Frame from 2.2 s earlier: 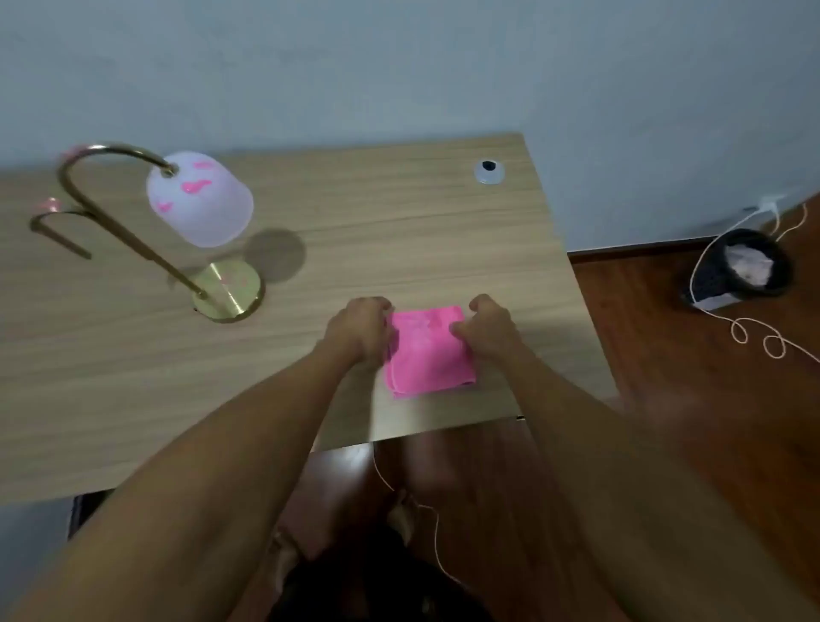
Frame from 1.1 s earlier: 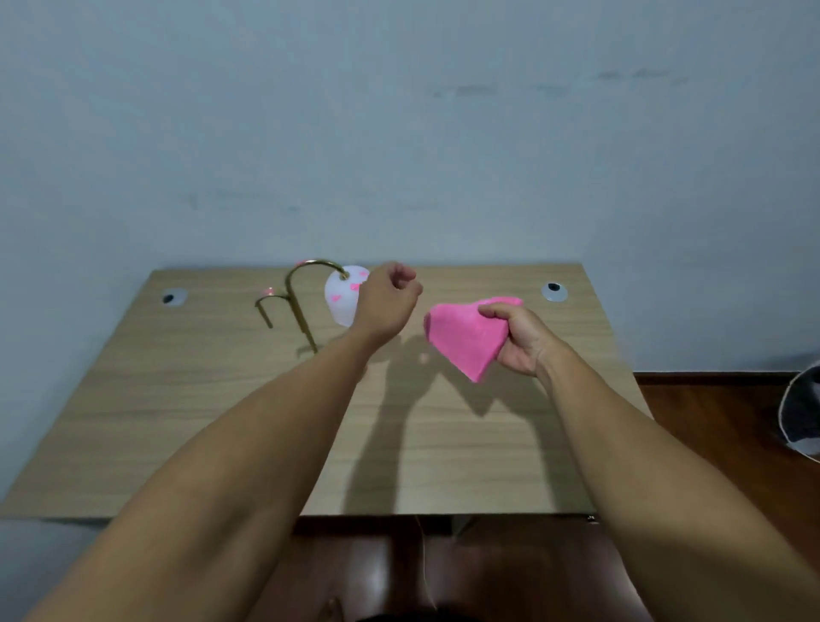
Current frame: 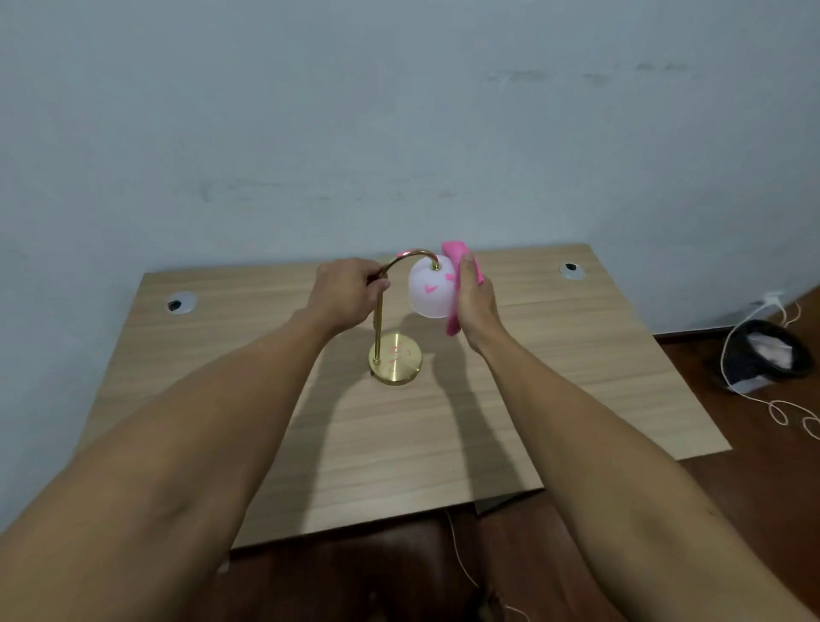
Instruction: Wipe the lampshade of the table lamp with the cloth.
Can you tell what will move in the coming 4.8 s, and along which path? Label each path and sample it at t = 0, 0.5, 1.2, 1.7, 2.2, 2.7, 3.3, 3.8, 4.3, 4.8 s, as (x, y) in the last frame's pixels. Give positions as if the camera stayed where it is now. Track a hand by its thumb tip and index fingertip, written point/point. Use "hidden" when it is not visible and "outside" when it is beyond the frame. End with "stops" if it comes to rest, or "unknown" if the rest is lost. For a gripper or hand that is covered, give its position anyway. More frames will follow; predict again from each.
pink cloth: (459, 280) (446, 254) (454, 287) (462, 296) (461, 295) (459, 298) (440, 297) (439, 305) (438, 295) (442, 349)
right hand: (465, 250)/(442, 262) (454, 243)/(435, 247) (435, 306)/(462, 280) (448, 301)/(472, 279) (448, 295)/(470, 271) (452, 279)/(464, 259) (404, 324)/(428, 282) (407, 336)/(415, 293) (406, 327)/(409, 284) (442, 375)/(431, 340)

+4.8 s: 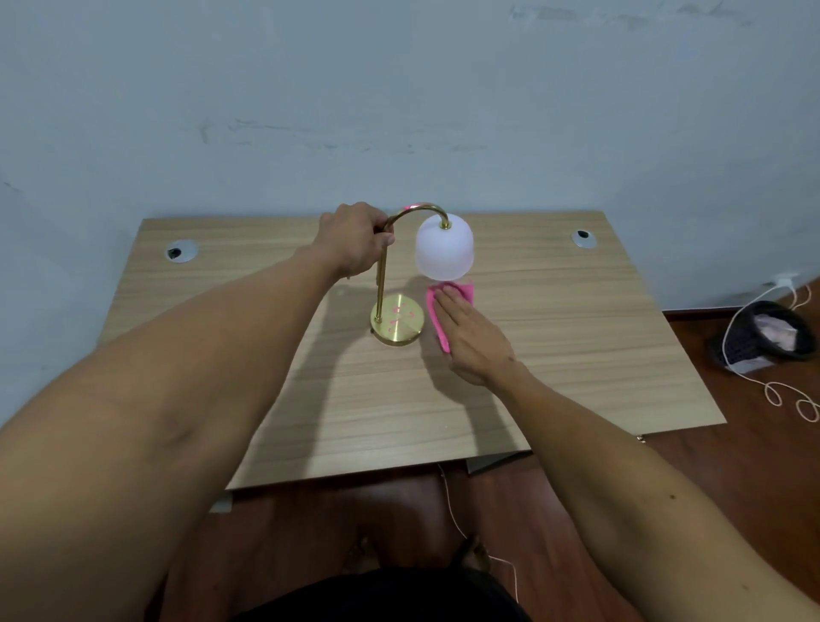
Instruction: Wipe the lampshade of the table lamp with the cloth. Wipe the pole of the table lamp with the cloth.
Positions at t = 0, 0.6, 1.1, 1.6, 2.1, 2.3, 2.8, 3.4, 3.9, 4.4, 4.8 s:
pink cloth: (446, 309) (476, 243) (454, 304) (467, 233) (444, 229) (448, 257) (454, 361) (463, 246) (475, 253) (508, 225) (416, 215)
left hand: (388, 233)/(387, 241) (387, 231)/(386, 240) (389, 231)/(388, 240) (390, 232)/(388, 239) (388, 231)/(388, 238) (389, 231)/(387, 239) (387, 230)/(387, 238) (389, 231)/(387, 239) (388, 231)/(387, 240) (370, 275)/(344, 250) (355, 271)/(355, 277)
right hand: (444, 335)/(435, 299) (484, 206)/(468, 202) (447, 274)/(454, 272) (426, 251)/(463, 220) (422, 241)/(465, 210) (423, 289)/(449, 249) (474, 338)/(460, 337) (467, 218)/(449, 208) (448, 252)/(478, 229) (516, 188)/(505, 191) (381, 208)/(379, 191)

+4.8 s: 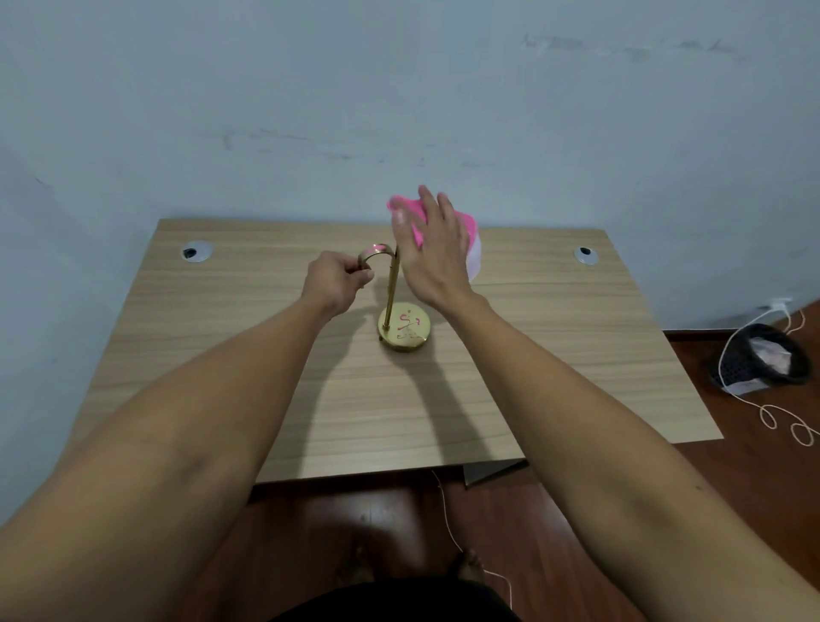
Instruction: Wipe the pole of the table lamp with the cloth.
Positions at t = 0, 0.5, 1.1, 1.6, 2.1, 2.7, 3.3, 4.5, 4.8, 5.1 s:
pink cloth: (433, 223) (439, 228) (442, 234) (452, 231) (411, 264) (422, 241) (439, 269) (428, 247) (399, 275) (424, 282)
right hand: (401, 215)/(398, 199) (394, 242)/(396, 224) (422, 231)/(423, 208) (423, 232)/(439, 198) (388, 283)/(391, 247) (447, 221)/(435, 226) (473, 255)/(457, 251) (457, 227)/(439, 219) (406, 240)/(383, 231) (452, 266)/(437, 259)

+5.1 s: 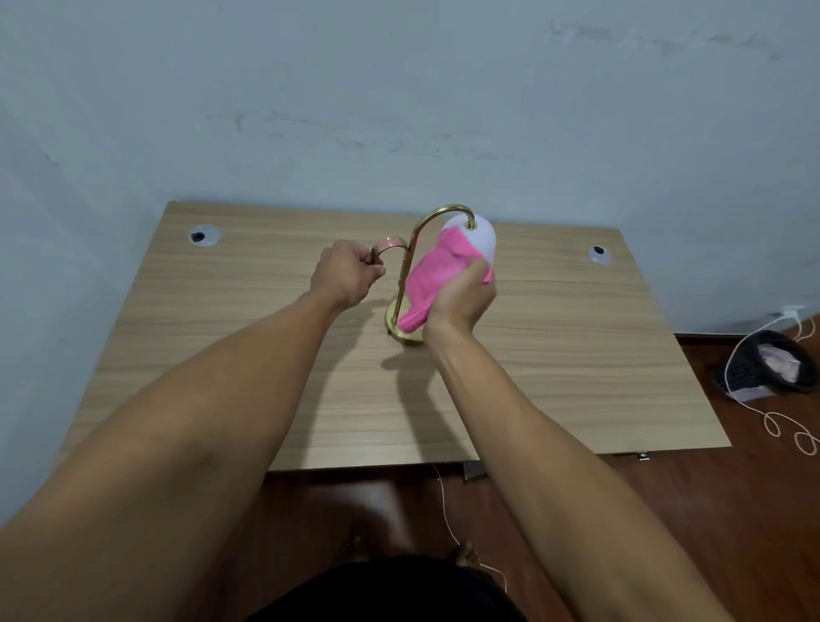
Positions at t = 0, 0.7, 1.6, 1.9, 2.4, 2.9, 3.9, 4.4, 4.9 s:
pink cloth: (438, 276) (423, 306) (392, 267) (392, 261) (389, 278) (398, 290) (399, 311) (389, 255) (392, 270)
left hand: (382, 271)/(378, 276) (381, 277)/(378, 275) (369, 290)/(379, 284) (372, 288)/(379, 281) (377, 291)/(382, 281) (378, 296)/(381, 286) (380, 293)/(381, 287) (369, 287)/(374, 294) (375, 291)/(382, 284)
right hand: (468, 261)/(453, 253) (457, 284)/(438, 282) (376, 302)/(373, 263) (378, 289)/(375, 252) (390, 305)/(373, 276) (428, 273)/(420, 271) (407, 269)/(394, 283) (380, 268)/(373, 248) (387, 284)/(372, 272)

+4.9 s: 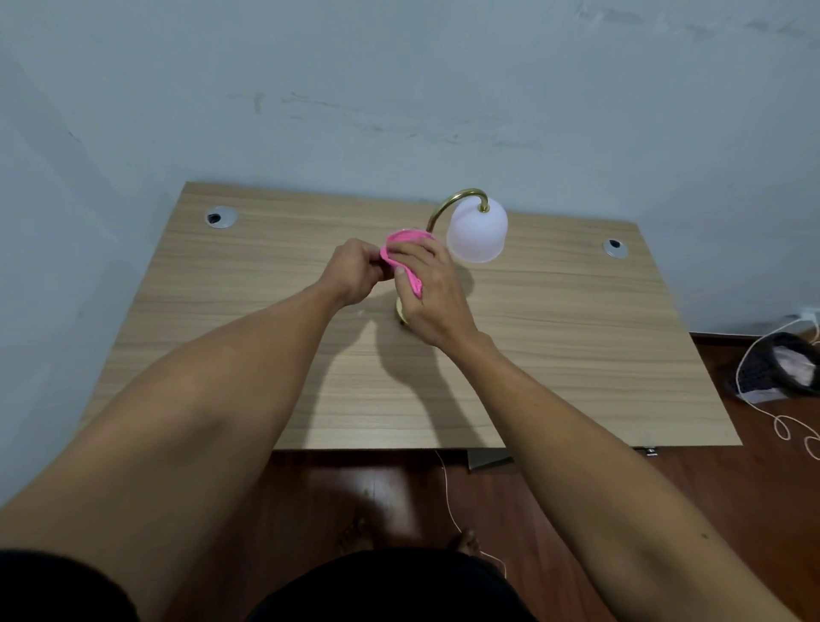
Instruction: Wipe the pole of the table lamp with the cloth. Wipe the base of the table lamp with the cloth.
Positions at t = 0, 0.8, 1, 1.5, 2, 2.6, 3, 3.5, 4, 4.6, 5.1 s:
pink cloth: (407, 254) (488, 308) (471, 299) (440, 292) (452, 295) (440, 291) (441, 294) (443, 288) (433, 298) (438, 294) (430, 300)
left hand: (389, 275)/(396, 269) (394, 294)/(374, 269) (405, 322)/(374, 293) (431, 319)/(388, 288) (426, 325)/(387, 288) (424, 324)/(387, 288) (424, 325)/(387, 288) (418, 301)/(402, 285) (410, 283)/(408, 290) stops
right hand: (402, 267)/(388, 255) (499, 279)/(485, 286) (483, 265)/(472, 271) (421, 309)/(409, 290) (439, 312)/(424, 293) (428, 309)/(414, 294) (436, 309)/(422, 299) (435, 297)/(425, 284) (419, 316)/(406, 305) (426, 307)/(413, 298) (426, 321)/(410, 316)

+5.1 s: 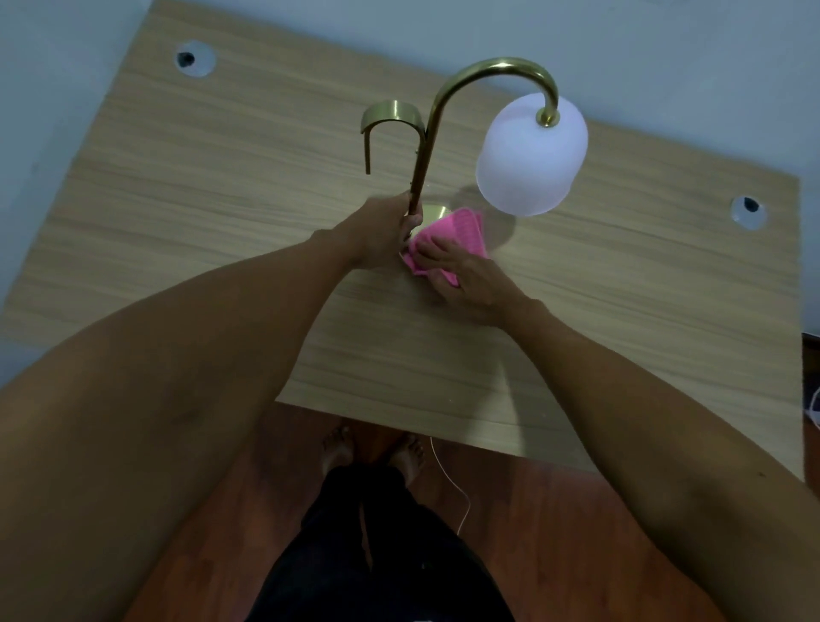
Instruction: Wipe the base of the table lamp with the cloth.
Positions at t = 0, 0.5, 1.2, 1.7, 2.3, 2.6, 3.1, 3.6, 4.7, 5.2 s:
pink cloth: (446, 242) (458, 214) (462, 266) (446, 272) (457, 266) (500, 240) (460, 254) (467, 283) (504, 237) (426, 281)
right hand: (433, 272)/(415, 258) (438, 218)/(429, 211) (490, 237)/(470, 252) (401, 287)/(418, 241) (428, 303)/(415, 271) (499, 256)/(488, 225) (425, 264)/(447, 237) (501, 264)/(478, 274) (488, 251)/(491, 219) (404, 297)/(411, 280)

